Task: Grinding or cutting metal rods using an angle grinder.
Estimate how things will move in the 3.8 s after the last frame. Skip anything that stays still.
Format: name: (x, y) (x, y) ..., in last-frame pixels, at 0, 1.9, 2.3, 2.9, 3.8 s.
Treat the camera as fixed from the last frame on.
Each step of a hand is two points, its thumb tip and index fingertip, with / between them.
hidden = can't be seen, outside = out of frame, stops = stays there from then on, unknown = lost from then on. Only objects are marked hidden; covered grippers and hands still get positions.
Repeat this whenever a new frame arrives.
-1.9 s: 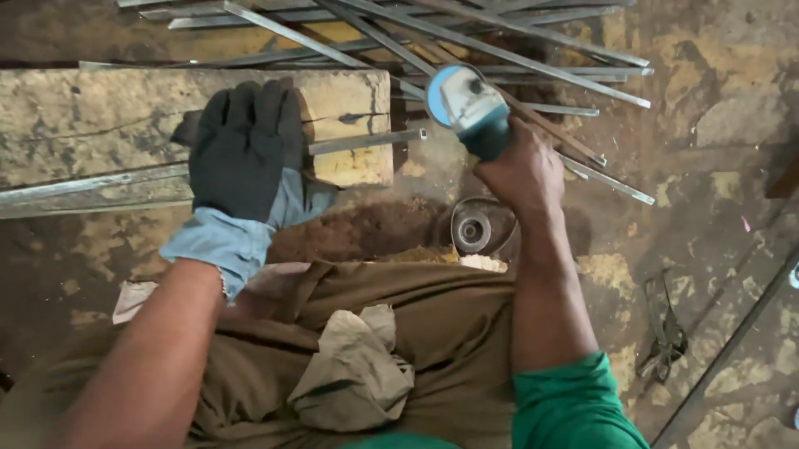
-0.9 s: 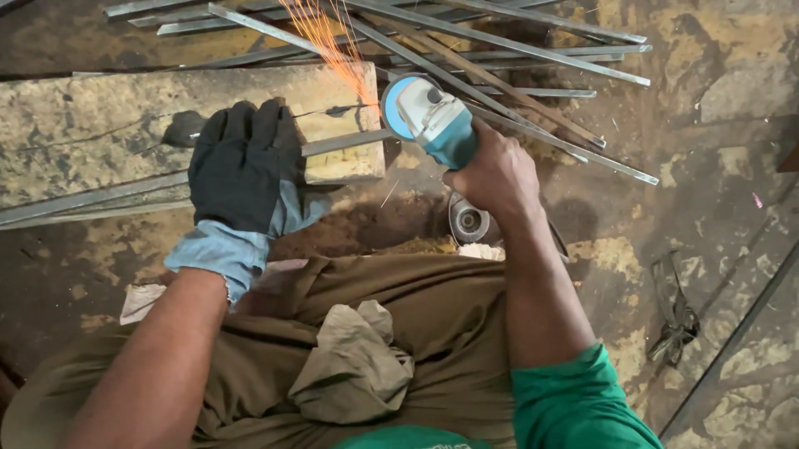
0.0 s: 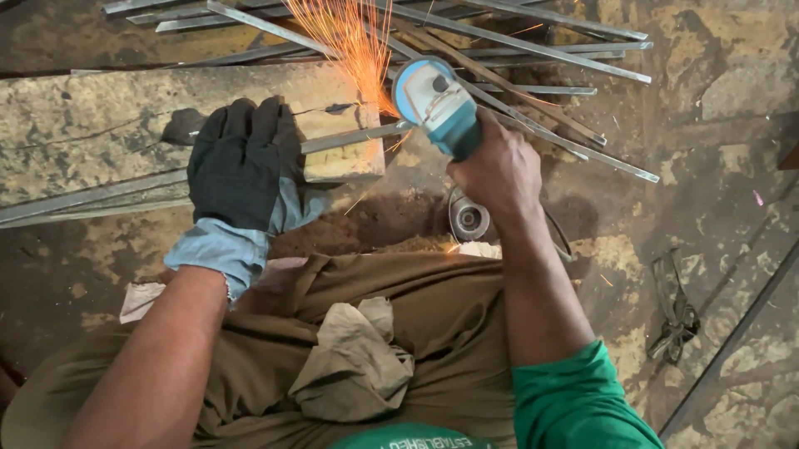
blue angle grinder: (443, 110) (445, 101) (494, 104) (467, 105) (469, 117)
long square steel rod: (172, 178) (163, 177) (163, 155) (156, 148) (156, 146)
left hand: (271, 136)/(269, 109) (270, 135)/(271, 110) (207, 95)/(229, 62) (217, 89)/(203, 49) (201, 88)/(211, 54)
right hand: (458, 168)/(478, 112) (459, 159)/(475, 111) (492, 165)/(522, 118) (469, 160)/(493, 117) (473, 175)/(495, 140)

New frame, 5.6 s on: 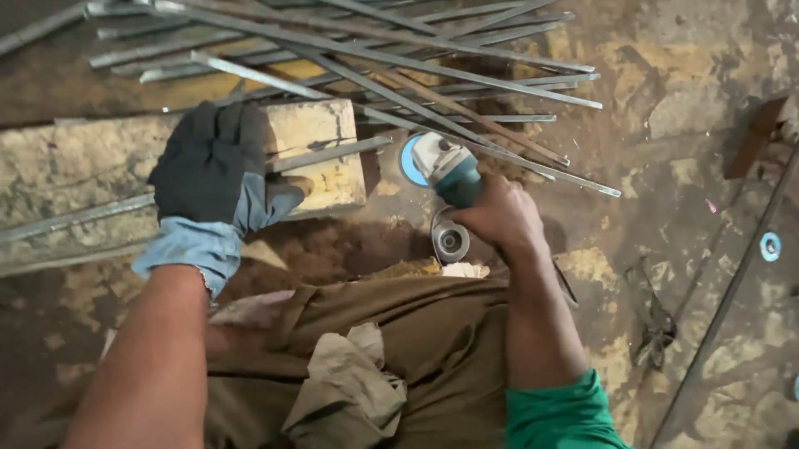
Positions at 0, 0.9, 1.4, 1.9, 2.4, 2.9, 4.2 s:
blue angle grinder: (446, 168) (393, 134) (391, 136) (388, 136) (451, 133) (414, 127) (405, 122)
long square steel rod: (144, 201) (150, 214) (137, 209) (136, 213) (109, 204) (136, 197) (136, 195)
left hand: (232, 138)/(222, 111) (295, 197)/(244, 105) (288, 195)/(244, 105) (287, 188)/(245, 104) (260, 167)/(211, 100) (279, 151)/(236, 83) (280, 156)/(239, 83)
right hand: (448, 218)/(477, 187) (416, 186)/(425, 157) (414, 183)/(426, 155) (419, 188)/(424, 153) (468, 181)/(476, 157) (436, 177)/(449, 147) (429, 173)/(439, 138)

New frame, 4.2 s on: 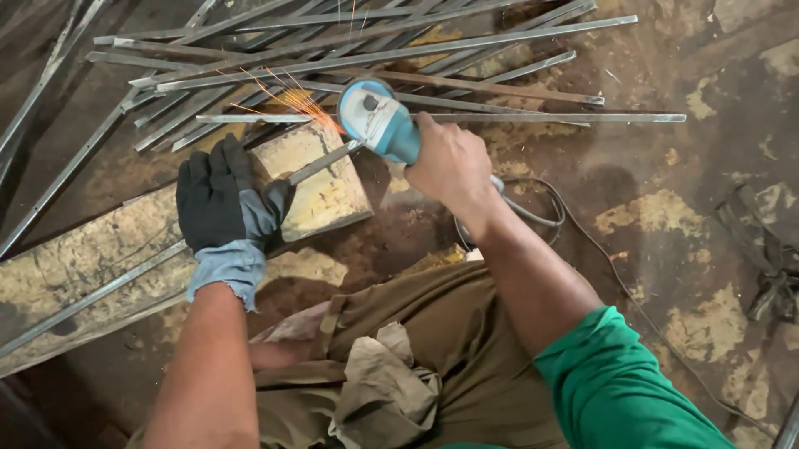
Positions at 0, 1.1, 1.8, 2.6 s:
blue angle grinder: (381, 122) (387, 115) (395, 135) (413, 149)
right hand: (418, 165)/(421, 127) (410, 160)/(427, 122) (430, 177)/(438, 140) (443, 191)/(450, 149)

